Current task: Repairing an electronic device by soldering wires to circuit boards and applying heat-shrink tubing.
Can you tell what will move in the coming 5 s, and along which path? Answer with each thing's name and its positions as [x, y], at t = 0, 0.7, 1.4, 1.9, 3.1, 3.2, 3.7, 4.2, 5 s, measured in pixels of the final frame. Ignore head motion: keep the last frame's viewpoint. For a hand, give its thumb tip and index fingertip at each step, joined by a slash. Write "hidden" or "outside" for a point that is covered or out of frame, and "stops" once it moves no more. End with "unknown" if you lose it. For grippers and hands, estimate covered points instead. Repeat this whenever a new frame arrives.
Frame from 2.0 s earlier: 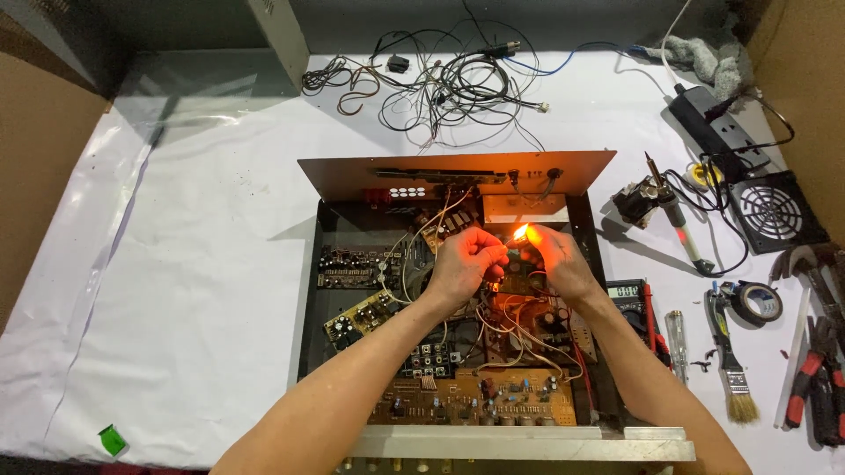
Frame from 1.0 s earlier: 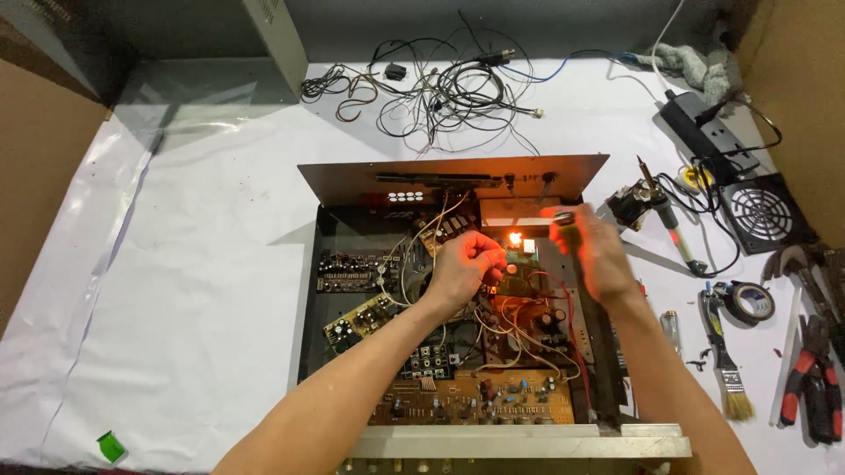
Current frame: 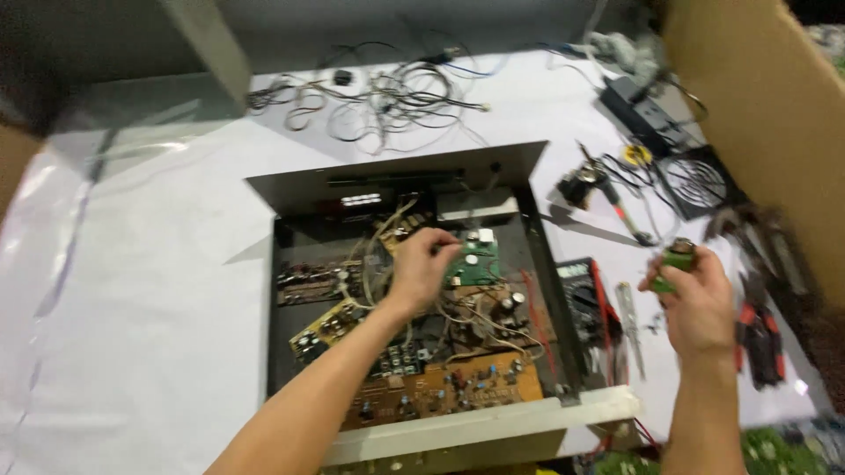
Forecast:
green lighter: [673, 268] [655, 300] [654, 299] hidden [659, 304] stops
right hand: [663, 270]/[677, 257] [661, 302]/[668, 296] [670, 302]/[669, 297] [645, 274]/[643, 268] [485, 240]/[487, 240] [485, 240]/[494, 245] [492, 239]/[490, 235] [486, 246]/[481, 236] [492, 244]/[495, 241]

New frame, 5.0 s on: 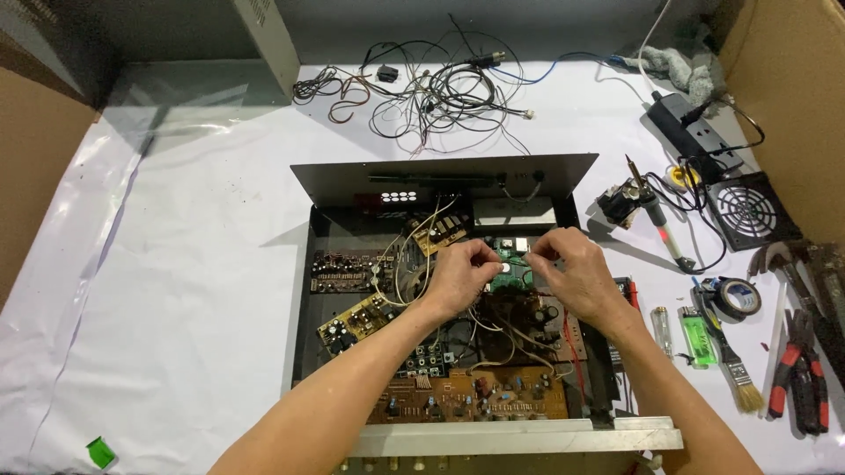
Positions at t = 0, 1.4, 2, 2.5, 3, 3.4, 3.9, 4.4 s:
right hand: [528, 257]/[532, 254] [530, 260]/[527, 244] [530, 254]/[532, 254] [527, 260]/[520, 251] [515, 271]/[510, 254] [522, 268]/[516, 251] [527, 267]/[518, 251] [529, 258]/[527, 245]

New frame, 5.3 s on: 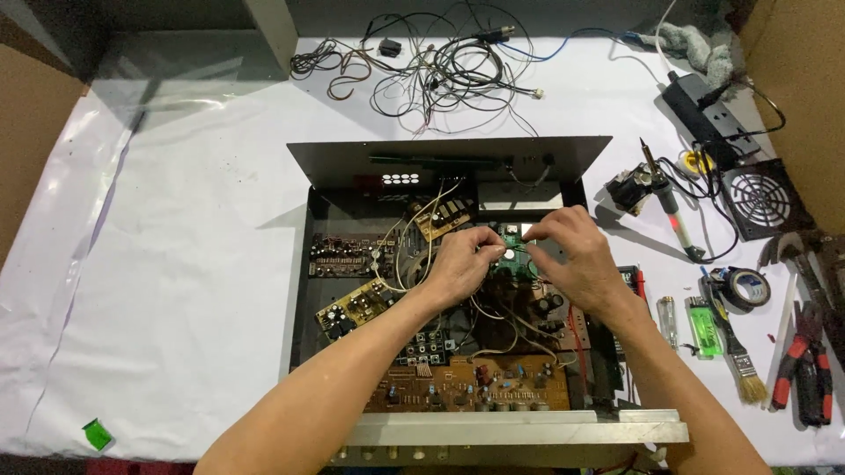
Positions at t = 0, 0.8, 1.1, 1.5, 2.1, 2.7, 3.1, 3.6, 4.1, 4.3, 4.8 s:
thin black wire: [512, 245] [509, 246] [512, 250] [522, 249] [511, 249] [501, 238] [498, 236] [502, 242] stops
right hand: [528, 246]/[525, 239] [514, 245]/[517, 251] [530, 250]/[528, 254] [540, 243]/[540, 243] [670, 234]/[669, 233] [580, 247]/[570, 238] [523, 232]/[518, 216] [535, 235]/[533, 219] [531, 230]/[535, 220] [559, 220]/[553, 200] [507, 242]/[510, 232]

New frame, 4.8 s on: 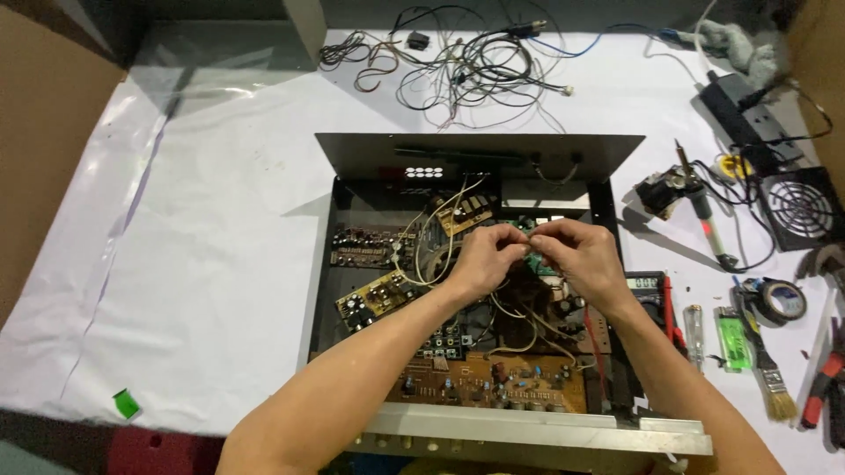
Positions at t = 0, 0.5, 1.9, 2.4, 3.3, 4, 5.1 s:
thin black wire: [528, 243] [518, 236] [505, 245] [505, 246] [504, 253] [504, 247] [507, 246]
left hand: [526, 249]/[528, 242] [405, 182]/[402, 174] [498, 244]/[500, 237] [498, 245]/[497, 243] [495, 256]/[494, 264] [492, 243]/[493, 252] [501, 248]/[493, 248]
right hand: [531, 240]/[534, 230] [523, 233]/[522, 226] [514, 249]/[506, 243] [514, 249]/[506, 238] [506, 254]/[506, 258] [512, 250]/[508, 240] [514, 248]/[510, 245]

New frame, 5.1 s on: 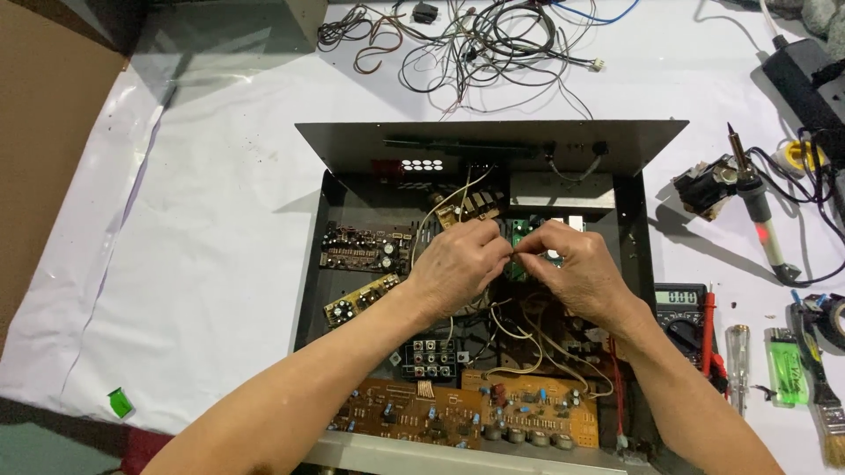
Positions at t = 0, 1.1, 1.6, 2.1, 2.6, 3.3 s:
right hand: [522, 256]/[516, 252] [514, 258]/[512, 257] [521, 256]/[515, 256] [510, 256]/[513, 260] [585, 241]/[589, 210] outside/[843, 426]

